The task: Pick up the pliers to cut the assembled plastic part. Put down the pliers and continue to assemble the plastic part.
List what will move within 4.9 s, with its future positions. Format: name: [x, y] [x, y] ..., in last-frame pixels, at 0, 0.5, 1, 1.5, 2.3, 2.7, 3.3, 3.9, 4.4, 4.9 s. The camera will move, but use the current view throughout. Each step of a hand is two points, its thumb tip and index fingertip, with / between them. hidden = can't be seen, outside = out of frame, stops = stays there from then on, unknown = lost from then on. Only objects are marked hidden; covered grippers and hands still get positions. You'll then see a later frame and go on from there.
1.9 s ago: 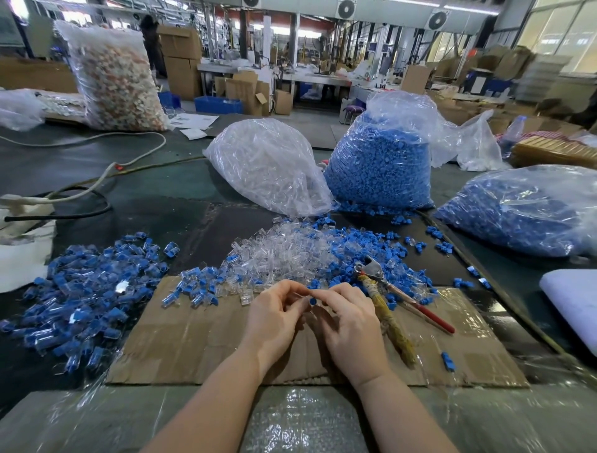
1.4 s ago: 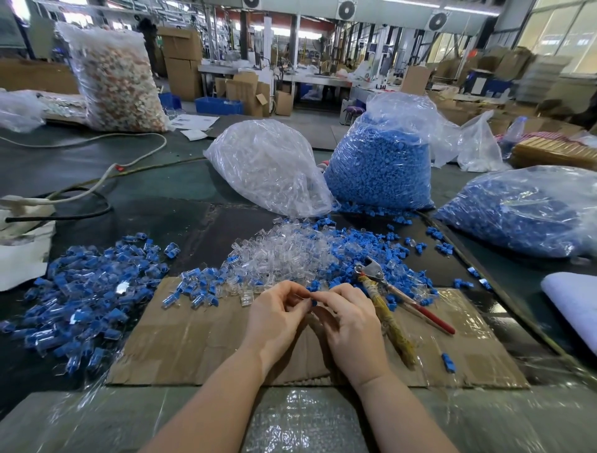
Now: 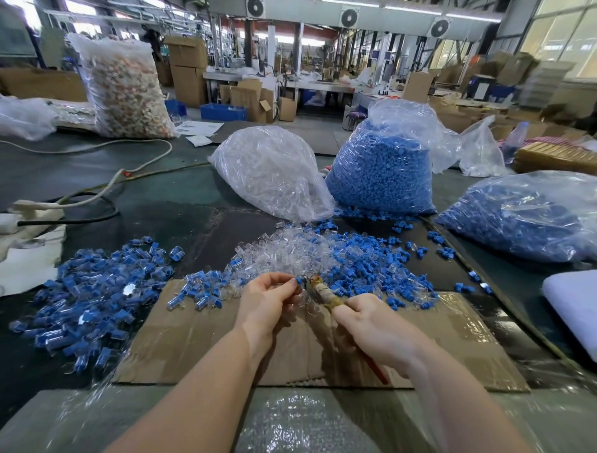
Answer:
pliers with red and taped handles: [336, 306] [334, 308] [333, 310] [346, 303] [392, 301] [396, 299] stops
left hand: [296, 282]/[296, 281] [292, 284]/[293, 282] [292, 287]/[292, 282] [254, 270]/[256, 271] [298, 290]/[303, 279] [326, 303]/[331, 287] [320, 302]/[324, 292] [306, 306]/[318, 295] [317, 310]/[318, 304] [306, 303]/[314, 291]
right hand: [332, 310]/[344, 324] [340, 334]/[335, 330] [332, 326]/[336, 329] [337, 322]/[330, 295] [379, 298]/[402, 282] [364, 288]/[377, 265] [342, 289]/[333, 288] [340, 303]/[331, 302] [340, 301]/[332, 285] [338, 299]/[332, 293]

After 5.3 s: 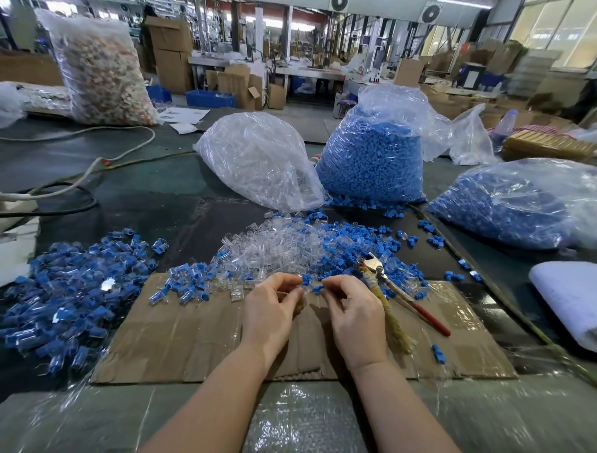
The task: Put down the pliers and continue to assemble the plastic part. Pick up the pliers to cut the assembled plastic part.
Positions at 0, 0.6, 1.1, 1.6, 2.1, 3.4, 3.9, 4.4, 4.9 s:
pliers with red and taped handles: [389, 291] [389, 291] [389, 291] [389, 291] [389, 291] [379, 286] [339, 282] [325, 306] [329, 305]
small blue and clear plastic part: [316, 290] [307, 296] [306, 294] [307, 295] [307, 295] [301, 286] [297, 281] stops
left hand: [301, 290]/[306, 281] [304, 297]/[310, 291] [300, 293]/[308, 288] [302, 295]/[309, 290] [301, 293]/[309, 289] [298, 286]/[302, 281] [293, 280]/[294, 278] stops
right hand: [324, 290]/[321, 284] [308, 299]/[309, 297] [305, 300]/[300, 288] [307, 298]/[309, 295] [304, 296]/[305, 291] [372, 299]/[393, 293] [331, 286]/[341, 299] [327, 322]/[328, 322] [332, 327]/[322, 311]

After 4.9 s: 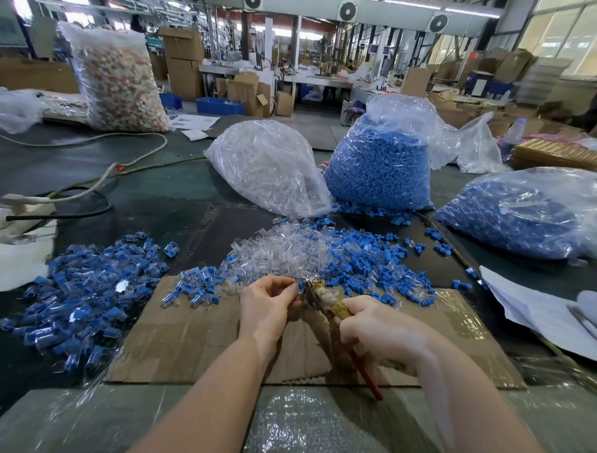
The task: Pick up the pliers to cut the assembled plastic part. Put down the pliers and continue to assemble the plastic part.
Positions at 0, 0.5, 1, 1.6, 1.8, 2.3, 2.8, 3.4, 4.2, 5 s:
pliers with red and taped handles: [338, 311] [333, 313] [334, 312] [393, 298] [392, 301] [404, 304] stops
left hand: [296, 286]/[298, 283] [294, 287]/[296, 283] [291, 284]/[292, 279] [193, 271]/[196, 264] [220, 270]/[225, 262] [317, 289]/[317, 271] [319, 305]/[322, 293] [315, 295]/[317, 292] [308, 297]/[313, 293] [308, 302]/[317, 293]
right hand: [340, 332]/[330, 317] [335, 330]/[332, 329] [319, 334]/[315, 322] [374, 302]/[400, 281] [373, 303]/[403, 279] [353, 292]/[341, 282] [319, 291]/[310, 292] [320, 283]/[314, 271] [326, 291]/[323, 285] [332, 303]/[323, 291]

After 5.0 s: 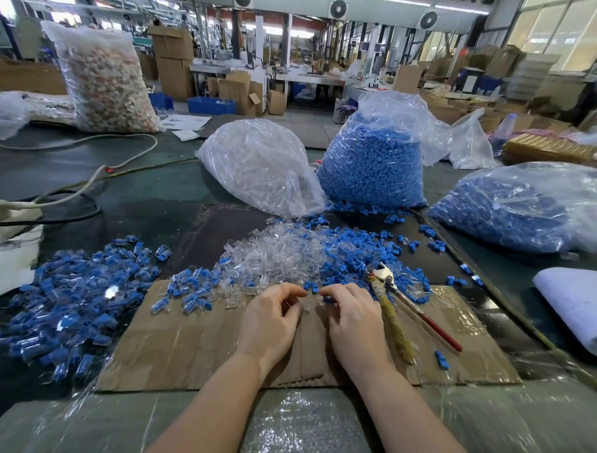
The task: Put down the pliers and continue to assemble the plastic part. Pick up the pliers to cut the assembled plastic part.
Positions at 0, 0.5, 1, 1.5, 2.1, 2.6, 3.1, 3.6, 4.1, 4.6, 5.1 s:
pliers with red and taped handles: [398, 304] [398, 304] [398, 304] [398, 304] [398, 304] [398, 304] [389, 302] [329, 301] [330, 306] [330, 309] [347, 294]
small blue and clear plastic part: [326, 298] [314, 303] [312, 308] [311, 307] [310, 307] [308, 305] [305, 299] [294, 274] [291, 275] [291, 280] hidden
left hand: [303, 303]/[312, 293] [305, 305]/[312, 300] [305, 307]/[310, 302] [305, 304]/[313, 301] [304, 303]/[310, 298] [306, 303]/[306, 299] [301, 300]/[303, 294] [290, 280]/[290, 274] [287, 279]/[286, 276] [286, 283]/[285, 279] [219, 267]/[225, 266]
right hand: [327, 303]/[317, 292] [316, 305]/[316, 307] [310, 310]/[320, 318] [308, 313]/[317, 317] [309, 314]/[306, 297] [314, 309]/[315, 290] [379, 308]/[407, 300] [323, 313]/[333, 321] [336, 332]/[336, 326] [335, 328]/[332, 331] [346, 314]/[340, 283]

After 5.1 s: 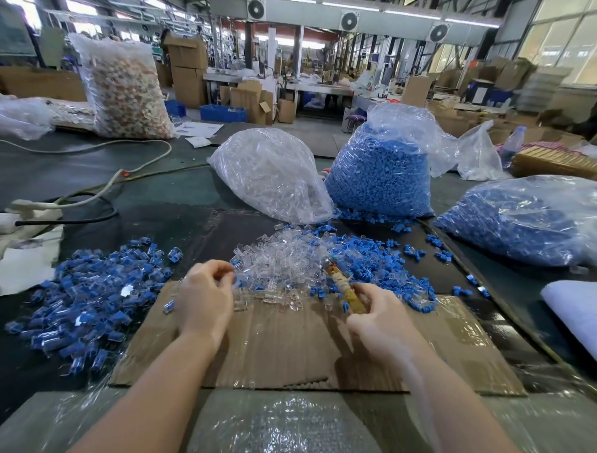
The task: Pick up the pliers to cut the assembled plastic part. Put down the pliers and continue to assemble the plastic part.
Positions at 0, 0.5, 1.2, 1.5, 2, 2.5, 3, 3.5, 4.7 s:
pliers with red and taped handles: [353, 299] [384, 304] [399, 309] stops
small blue and clear plastic part: hidden hidden hidden hidden hidden [327, 310] [320, 303] [313, 308] [315, 308]
left hand: [229, 269]/[234, 268] [241, 276]/[246, 269] [316, 301]/[322, 290] [320, 308]/[322, 297] [321, 308]/[321, 299] [318, 307]/[319, 295] [306, 303]/[312, 300] [305, 302]/[310, 301] [312, 308]/[316, 304]
right hand: [351, 319]/[346, 289] [378, 312]/[395, 282] [338, 303]/[328, 286] [321, 306]/[310, 300] [326, 304]/[322, 294] [333, 306]/[327, 296] [325, 304]/[325, 305] [316, 312]/[321, 319] [312, 312]/[309, 300]

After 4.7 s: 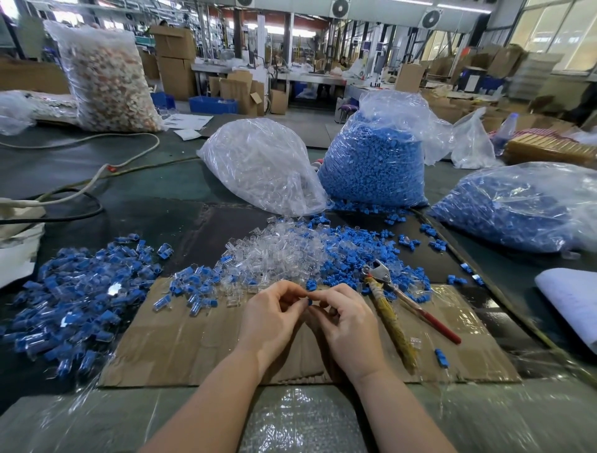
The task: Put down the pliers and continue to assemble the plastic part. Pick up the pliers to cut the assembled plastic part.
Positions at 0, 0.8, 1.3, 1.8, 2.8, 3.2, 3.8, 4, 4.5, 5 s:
pliers with red and taped handles: [396, 302] [386, 298] [333, 295] [330, 303] [327, 309] [337, 299] [373, 298] [378, 299] [377, 298] [391, 297]
small blue and clear plastic part: [310, 301] [303, 293] [296, 279] [294, 275] [291, 282] hidden hidden hidden hidden hidden
left hand: [307, 301]/[311, 296] [299, 294]/[301, 290] [293, 283]/[293, 279] [288, 279]/[288, 277] [284, 286]/[286, 282] [254, 275]/[257, 272] [216, 273]/[215, 254] [261, 276]/[257, 244] [302, 282]/[294, 258] [314, 290]/[308, 265]
right hand: [307, 306]/[304, 293] [378, 298]/[400, 292] [331, 297]/[343, 322] [337, 331]/[334, 328] [329, 326]/[323, 333] [331, 328]/[320, 293] [368, 312]/[379, 276] [371, 307]/[389, 272] [364, 299]/[391, 273] [341, 292]/[342, 260]

